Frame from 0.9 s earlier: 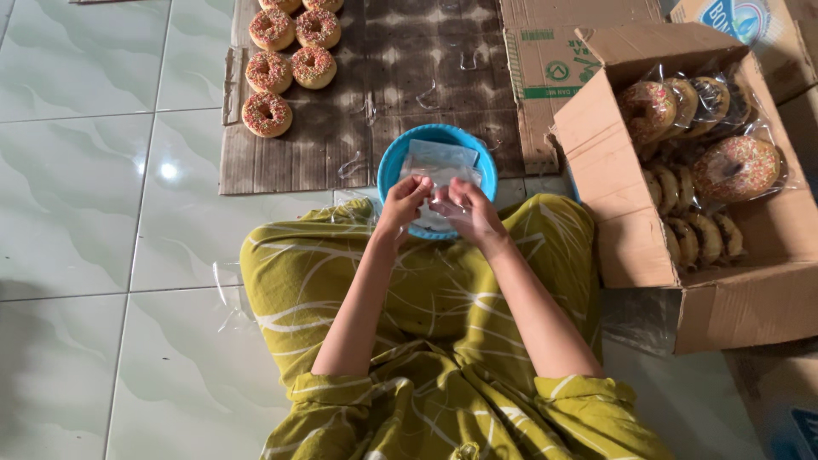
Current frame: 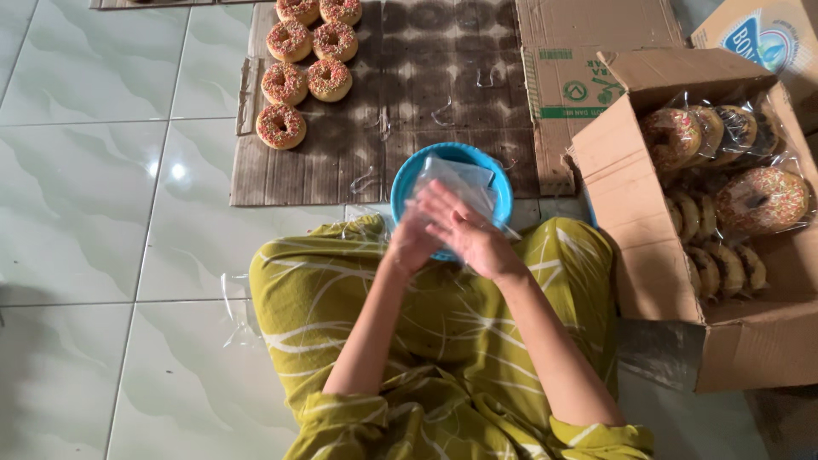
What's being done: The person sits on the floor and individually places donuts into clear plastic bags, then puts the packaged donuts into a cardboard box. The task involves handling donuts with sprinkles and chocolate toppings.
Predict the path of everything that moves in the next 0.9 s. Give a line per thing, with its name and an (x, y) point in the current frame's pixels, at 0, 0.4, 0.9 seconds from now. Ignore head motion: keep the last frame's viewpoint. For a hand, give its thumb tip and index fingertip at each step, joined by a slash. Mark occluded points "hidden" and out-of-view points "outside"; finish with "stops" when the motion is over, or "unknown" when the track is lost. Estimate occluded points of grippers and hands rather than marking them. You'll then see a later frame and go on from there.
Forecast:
clear plastic bag: (437, 220) (420, 226) (366, 162)
left hand: (401, 201)/(439, 192) (409, 187)/(422, 181) (330, 136)/(338, 137)
right hand: (451, 215)/(432, 187) (392, 239)/(400, 196) (336, 206)/(329, 180)

